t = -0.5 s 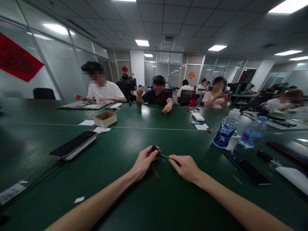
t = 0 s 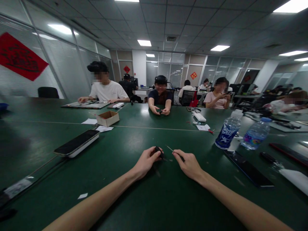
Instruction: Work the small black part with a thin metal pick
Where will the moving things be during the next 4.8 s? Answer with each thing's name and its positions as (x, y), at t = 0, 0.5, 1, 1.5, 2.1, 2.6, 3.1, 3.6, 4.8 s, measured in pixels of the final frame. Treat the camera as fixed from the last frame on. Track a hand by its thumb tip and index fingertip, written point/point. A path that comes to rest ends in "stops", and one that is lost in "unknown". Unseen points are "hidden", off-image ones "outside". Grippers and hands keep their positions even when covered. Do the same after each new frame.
thin metal pick with black handle: (176, 153) (172, 159) (172, 159) (172, 159) (190, 143) (172, 159) stops
left hand: (161, 151)/(164, 151) (159, 149)/(161, 145) (159, 151)/(161, 149) (157, 148)/(161, 147) (155, 148)/(158, 145) (157, 151)/(158, 147) (158, 149)/(159, 145) (161, 154)/(162, 149) (158, 149)/(161, 146)
right hand: (176, 154)/(173, 153) (173, 161)/(170, 159) (174, 162)/(170, 160) (173, 161)/(170, 160) (191, 143)/(185, 145) (172, 161)/(170, 161) stops

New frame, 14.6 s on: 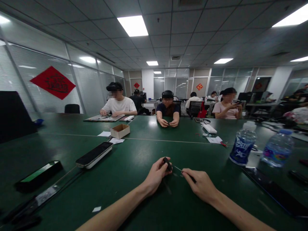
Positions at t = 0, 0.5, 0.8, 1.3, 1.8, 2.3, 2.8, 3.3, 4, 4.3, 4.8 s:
thin metal pick with black handle: (184, 172) (184, 173) (184, 174) (184, 173) (190, 165) (184, 174) (184, 173) (184, 173) (186, 170) (183, 172) (183, 173)
left hand: (167, 162)/(170, 158) (167, 162)/(169, 158) (168, 162)/(170, 158) (169, 162)/(171, 158) (172, 165)/(175, 163) (168, 162)/(170, 156) (169, 163)/(172, 160) (168, 163)/(170, 158) (170, 164)/(172, 161) (167, 162)/(169, 158) (170, 165)/(172, 160)
right hand: (186, 175)/(182, 174) (185, 176)/(182, 176) (185, 176)/(181, 176) (185, 175)/(182, 175) (190, 168)/(185, 165) (185, 175)/(181, 175) (185, 176)/(182, 175) (185, 175)/(182, 176) (186, 173)/(182, 170) (184, 175)/(181, 175) (185, 176)/(181, 175)

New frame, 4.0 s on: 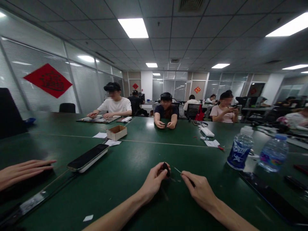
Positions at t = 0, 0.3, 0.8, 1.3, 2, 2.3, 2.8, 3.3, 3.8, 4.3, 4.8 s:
right hand: (184, 179)/(180, 175) (182, 181)/(179, 181) (182, 181)/(179, 181) (186, 174)/(182, 170) (181, 181)/(178, 181) (183, 183)/(180, 183) (184, 178)/(181, 176) (182, 180)/(180, 183) stops

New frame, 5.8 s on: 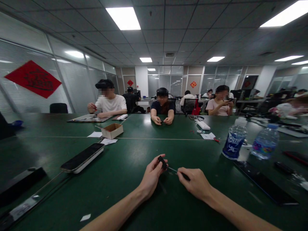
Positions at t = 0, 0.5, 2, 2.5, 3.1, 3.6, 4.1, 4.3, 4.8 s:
small black part: (162, 162) (163, 163) (163, 163) (163, 163) (162, 163) (168, 167) (164, 164) stops
left hand: (162, 161)/(164, 155) (164, 163)/(165, 156) (163, 163)/(165, 157) (163, 163)/(166, 160) (162, 162)/(164, 157) (168, 166)/(171, 164) (163, 162)/(165, 157) stops
right hand: (180, 174)/(178, 176) (180, 174)/(177, 175) (179, 174)/(177, 175) (180, 173)/(178, 174) (178, 173)/(176, 175) (181, 170)/(178, 169) (180, 171)/(178, 173) (179, 173)/(177, 175) (179, 173)/(176, 175)

